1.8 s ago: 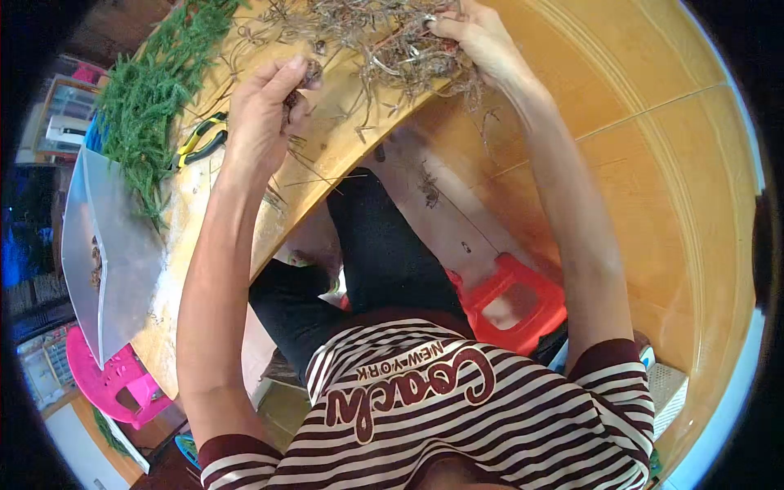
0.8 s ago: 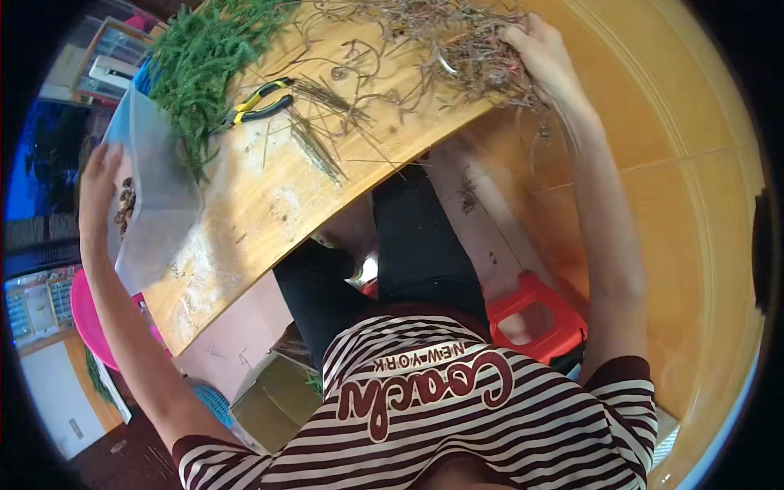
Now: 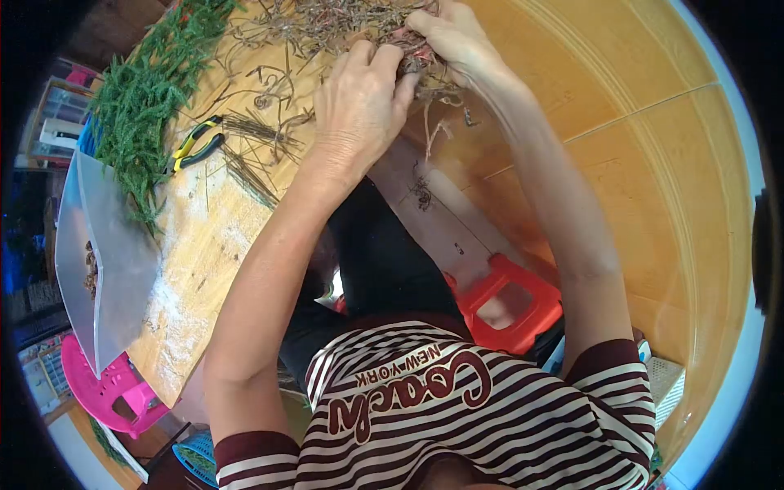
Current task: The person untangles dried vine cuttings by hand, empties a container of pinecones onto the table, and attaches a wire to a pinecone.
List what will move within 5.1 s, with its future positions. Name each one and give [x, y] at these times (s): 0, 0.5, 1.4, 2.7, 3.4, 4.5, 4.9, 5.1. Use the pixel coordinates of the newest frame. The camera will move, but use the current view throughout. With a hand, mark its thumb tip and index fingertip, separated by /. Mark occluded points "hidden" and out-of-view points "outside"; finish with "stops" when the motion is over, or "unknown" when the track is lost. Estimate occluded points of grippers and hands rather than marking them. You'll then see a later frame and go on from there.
tangled bundle of dried vines: [374, 31] [381, 44] [376, 46] [345, 25] [369, 38] [376, 36] [390, 43] [382, 40]
small brown pinecone: hidden [366, 64] [383, 64] hidden hidden hidden hidden hidden
left hand: [412, 76]/[390, 61] [376, 65]/[370, 65] [392, 70]/[374, 50] [385, 78]/[383, 86] [422, 140]/[433, 142] [427, 166]/[421, 169] [382, 110]/[377, 112] [365, 61]/[356, 86]
right hand: [402, 17]/[399, 13] [444, 18]/[446, 10] [407, 36]/[404, 49] [392, 69]/[398, 82] [407, 26]/[421, 51] [435, 33]/[453, 42] [442, 11]/[440, 28] [428, 35]/[424, 33]

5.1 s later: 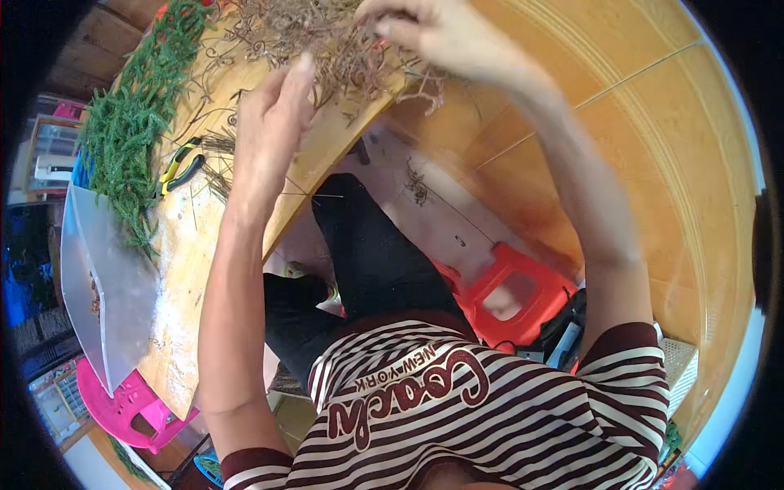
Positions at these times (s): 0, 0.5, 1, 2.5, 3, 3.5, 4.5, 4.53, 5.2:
tangled bundle of dried vines: [331, 43] [313, 53] [308, 52] outside outside outside [254, 78] [251, 75] [356, 43]
left hand: [315, 68]/[314, 94] [311, 76]/[313, 75] [316, 79]/[322, 70] [255, 148]/[230, 114] outside/[310, 13] [276, 60]/[308, 48] [191, 129]/[229, 105] [194, 124]/[231, 101] [309, 85]/[319, 99]
right hand: [376, 30]/[374, 29] [381, 150]/[346, 131] outside unknown

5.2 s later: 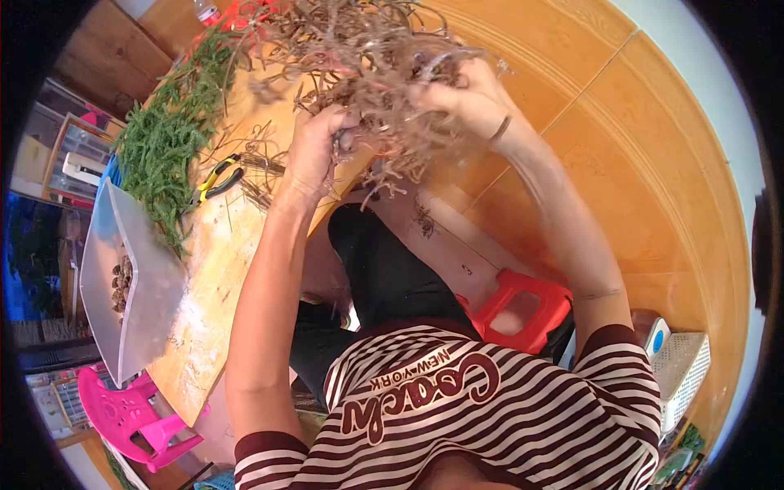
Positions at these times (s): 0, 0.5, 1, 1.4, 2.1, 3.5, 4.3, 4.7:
tangled bundle of dried vines: [380, 80] [457, 69] [479, 72] [503, 90] [497, 208] [462, 194] hidden hidden
left hand: [346, 108]/[352, 120] [341, 91]/[372, 109] [375, 123]/[385, 128] [405, 137]/[409, 142] [369, 184]/[375, 181] [288, 191]/[293, 185] [301, 301]/[304, 301] [288, 307]/[285, 297]
right hand: [416, 88]/[405, 74] [516, 70]/[495, 60] [536, 90]/[510, 78] [543, 106]/[513, 93] [516, 199]/[510, 180] [489, 194]/[481, 178] [384, 137]/[390, 135] [414, 184]/[413, 183]

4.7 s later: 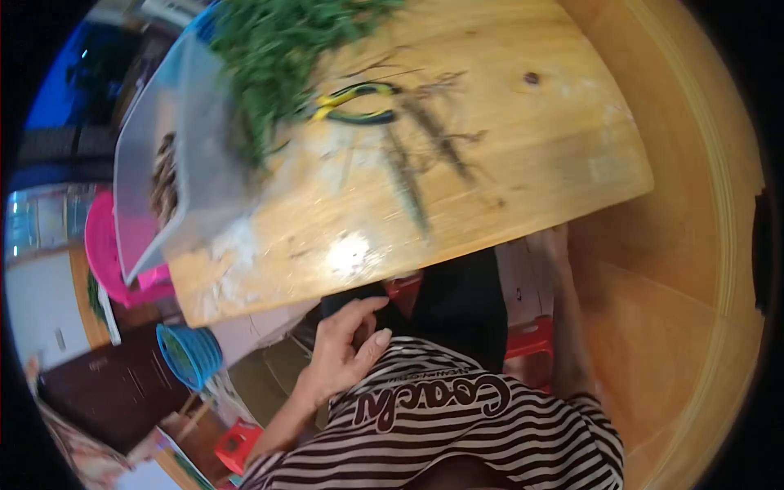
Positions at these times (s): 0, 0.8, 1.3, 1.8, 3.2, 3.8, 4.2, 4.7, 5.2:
clear plastic container: [181, 159] [190, 147] [162, 154] [198, 26] outside outside outside outside outside
pile of pinecones: [164, 181] [193, 153] [179, 158] [170, 41] outside outside outside [494, 7] [482, 8]
left hand: [379, 330]/[377, 305] [119, 205]/[135, 207] [94, 234]/[103, 223] [47, 147]/[65, 117] outside outside outside outside outside
right hand: [543, 212]/[541, 207] [494, 293]/[493, 288] [326, 184]/[334, 169] unknown

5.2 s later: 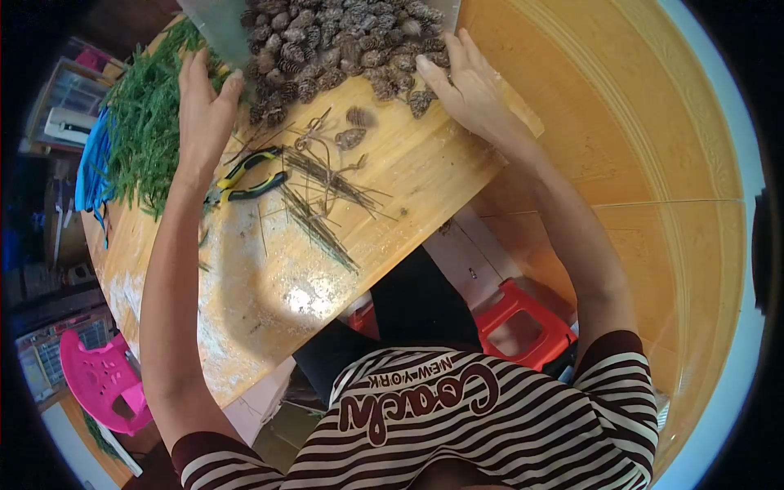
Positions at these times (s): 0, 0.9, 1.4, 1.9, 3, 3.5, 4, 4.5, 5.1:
clear plastic container: [337, 24] outside stops

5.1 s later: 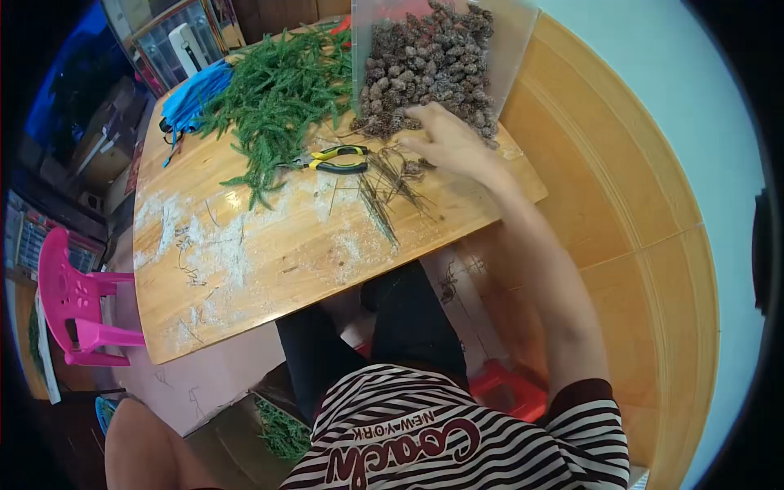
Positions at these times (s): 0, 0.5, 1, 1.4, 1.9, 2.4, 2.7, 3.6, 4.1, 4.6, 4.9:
yellow and black pliers: [331, 159] [331, 159] [331, 159] [331, 159] [331, 159] [331, 159] [318, 160] [483, 176] [488, 174] [476, 156] [477, 161]
loose dried vine strand: [398, 165] [422, 119] [440, 111] hidden hidden hidden hidden hidden hidden hidden hidden
right hand: [405, 138]/[413, 112] [409, 118]/[410, 115] [432, 100]/[423, 101] [522, 293]/[517, 290] [485, 284]/[484, 280] [393, 239]/[398, 230] [334, 169]/[330, 145] [490, 200]/[486, 183] [487, 188]/[493, 176] [476, 173]/[478, 163] [451, 161]/[453, 159]

